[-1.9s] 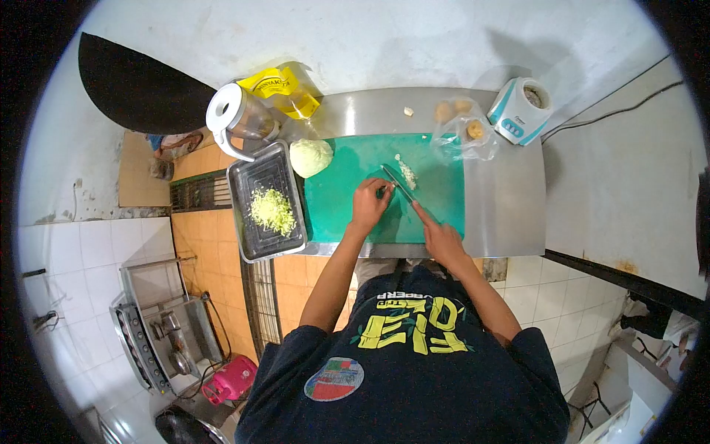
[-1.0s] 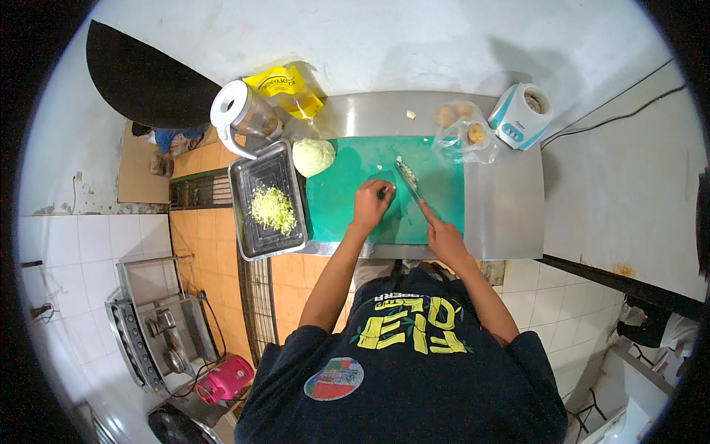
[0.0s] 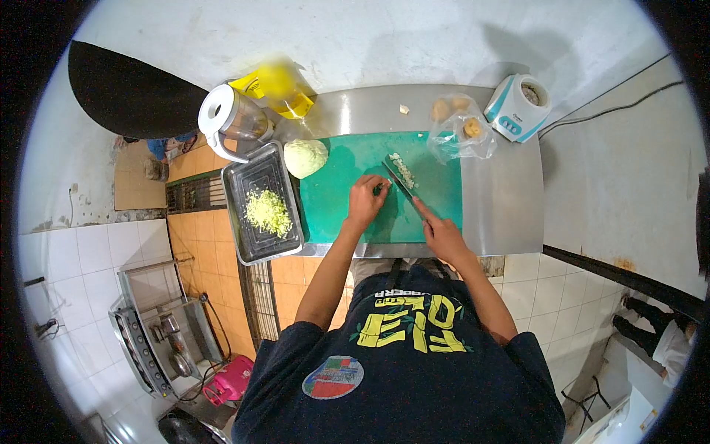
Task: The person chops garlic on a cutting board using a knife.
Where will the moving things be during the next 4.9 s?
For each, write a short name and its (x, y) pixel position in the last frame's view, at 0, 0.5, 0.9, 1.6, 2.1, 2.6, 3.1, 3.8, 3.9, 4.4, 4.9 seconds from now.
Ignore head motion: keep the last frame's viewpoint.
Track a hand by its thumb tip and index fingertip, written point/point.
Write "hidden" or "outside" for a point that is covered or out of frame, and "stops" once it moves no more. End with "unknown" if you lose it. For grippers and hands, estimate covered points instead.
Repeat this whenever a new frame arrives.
kitchen knife: (404, 186) (402, 191) (395, 183) (407, 197) (405, 198) (394, 182) (407, 185) (399, 191) (399, 193) (406, 203) (403, 193)
right hand: (425, 225)/(416, 197) (424, 228)/(414, 201) (415, 220)/(406, 193) (431, 234)/(420, 206) (427, 235)/(417, 207) (412, 218)/(401, 191) (421, 223)/(414, 194) (420, 229)/(410, 202) (419, 231)/(409, 203) (426, 242)/(415, 213) (423, 227)/(415, 200)

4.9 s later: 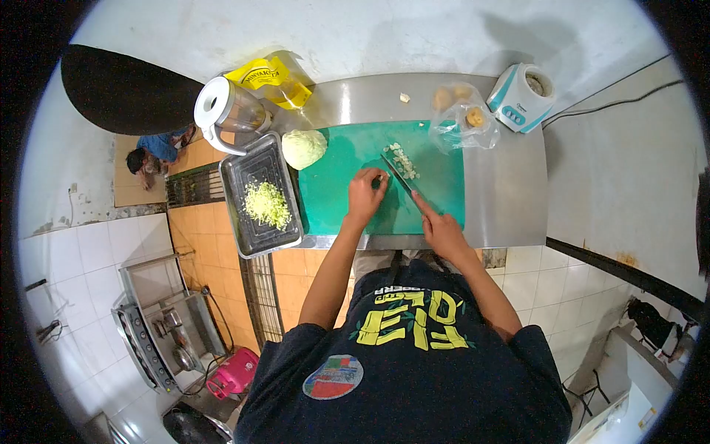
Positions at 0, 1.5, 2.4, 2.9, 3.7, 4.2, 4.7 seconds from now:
kitchen knife: (404, 183) (405, 192) (406, 181) (409, 187) (418, 202) (409, 188) (406, 183)
right hand: (424, 219)/(416, 191) (426, 229)/(416, 201) (423, 219)/(421, 190) (423, 216)/(431, 215) (435, 233)/(440, 226) (423, 220)/(429, 213) (421, 220)/(425, 211)

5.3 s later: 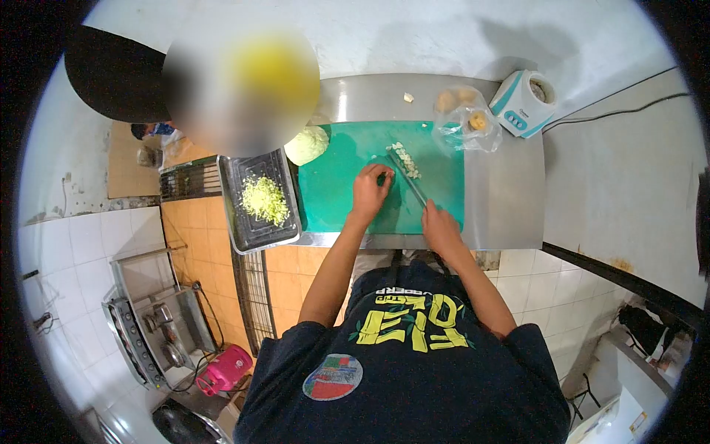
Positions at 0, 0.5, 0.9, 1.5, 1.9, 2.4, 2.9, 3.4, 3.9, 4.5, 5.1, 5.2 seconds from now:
kitchen knife: (410, 181) (408, 184) (404, 181) (397, 173) (398, 189) (417, 177) (409, 184) (401, 179) (403, 168) (404, 180) stops
peeled garlic clove: (394, 171) (393, 171) (393, 171) (391, 172) (371, 183) (390, 174) stops
left hand: (391, 175)/(389, 173) (391, 175)/(388, 172) (390, 175)/(389, 171) (389, 174)/(388, 172) (370, 187)/(368, 183) (388, 178)/(386, 176) stops
right hand: (426, 213)/(431, 205) (423, 216)/(427, 213) (417, 214)/(421, 206) (411, 206)/(416, 199) (415, 221)/(420, 216) (428, 210)/(432, 205) (421, 218)/(426, 211) (416, 215)/(420, 207) (417, 201)/(422, 194) (417, 213)/(423, 210) stops

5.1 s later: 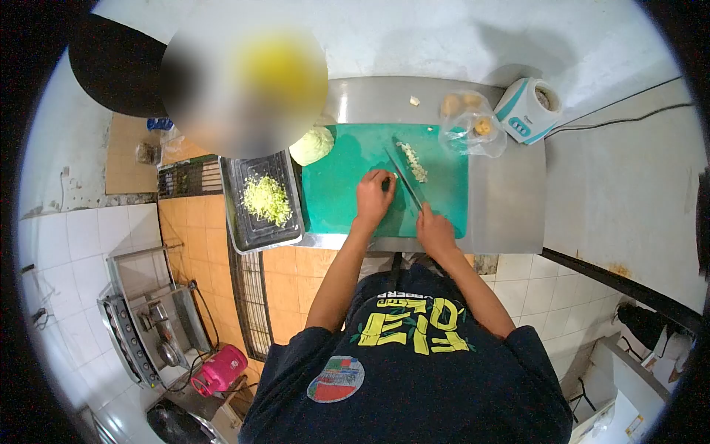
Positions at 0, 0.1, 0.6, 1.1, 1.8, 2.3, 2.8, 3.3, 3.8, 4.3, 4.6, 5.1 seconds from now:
kitchen knife: (407, 182) (410, 181) (407, 182) (398, 175) (416, 194) (414, 193) (409, 186) (408, 186) (414, 185) (413, 189) (411, 186) (417, 197)
right hand: (418, 215)/(423, 208) (421, 217)/(426, 210) (420, 219)/(425, 210) (414, 209)/(418, 203) (431, 230)/(436, 224) (429, 229)/(433, 220) (426, 224)/(429, 213) (424, 223)/(428, 214) (429, 220)/(433, 214) (428, 222)/(432, 214) (425, 222)/(428, 214) (434, 229)/(437, 222)

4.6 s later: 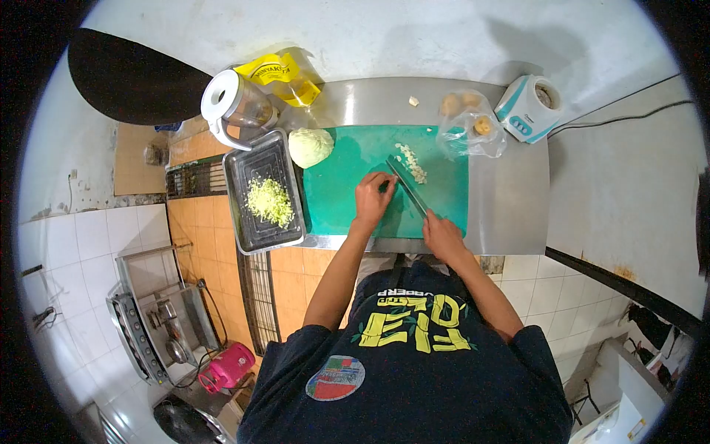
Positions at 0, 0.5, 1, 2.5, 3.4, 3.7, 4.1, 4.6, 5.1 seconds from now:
kitchen knife: (410, 188) (417, 198) (413, 193) (430, 184) (419, 193) (412, 181) (417, 187) (413, 181) (410, 175)
right hand: (424, 223)/(428, 215) (433, 231)/(437, 223) (425, 226)/(429, 219) (439, 220)/(443, 214) (437, 233)/(436, 212) (428, 221)/(427, 200) (431, 227)/(431, 206) (427, 218)/(427, 199) (423, 210)/(424, 191)

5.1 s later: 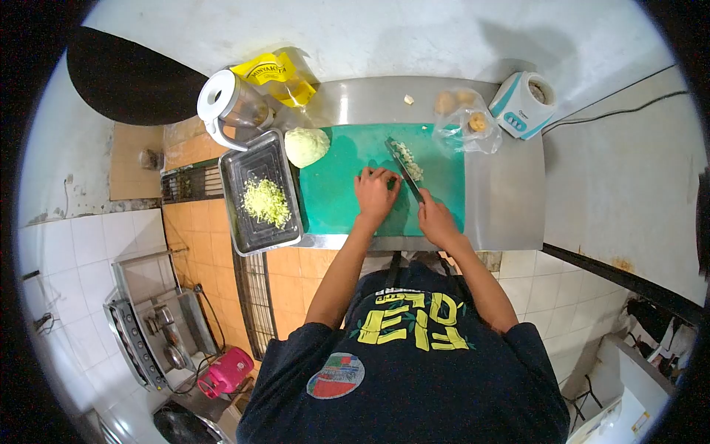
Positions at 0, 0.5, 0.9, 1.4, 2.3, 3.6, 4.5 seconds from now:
kitchen knife: (406, 172) (400, 169) (409, 176) (404, 183) (414, 184) (398, 184) (409, 199)
left hand: (398, 181)/(395, 178) (396, 182)/(394, 178) (383, 183)/(380, 176) (387, 180)/(384, 176) (389, 187)/(389, 181) stops
right hand: (420, 207)/(421, 188) (418, 208)/(418, 192) (422, 208)/(423, 198) (420, 215)/(422, 208) (427, 215)/(430, 206) (418, 222)/(420, 210) (427, 233)/(430, 224)

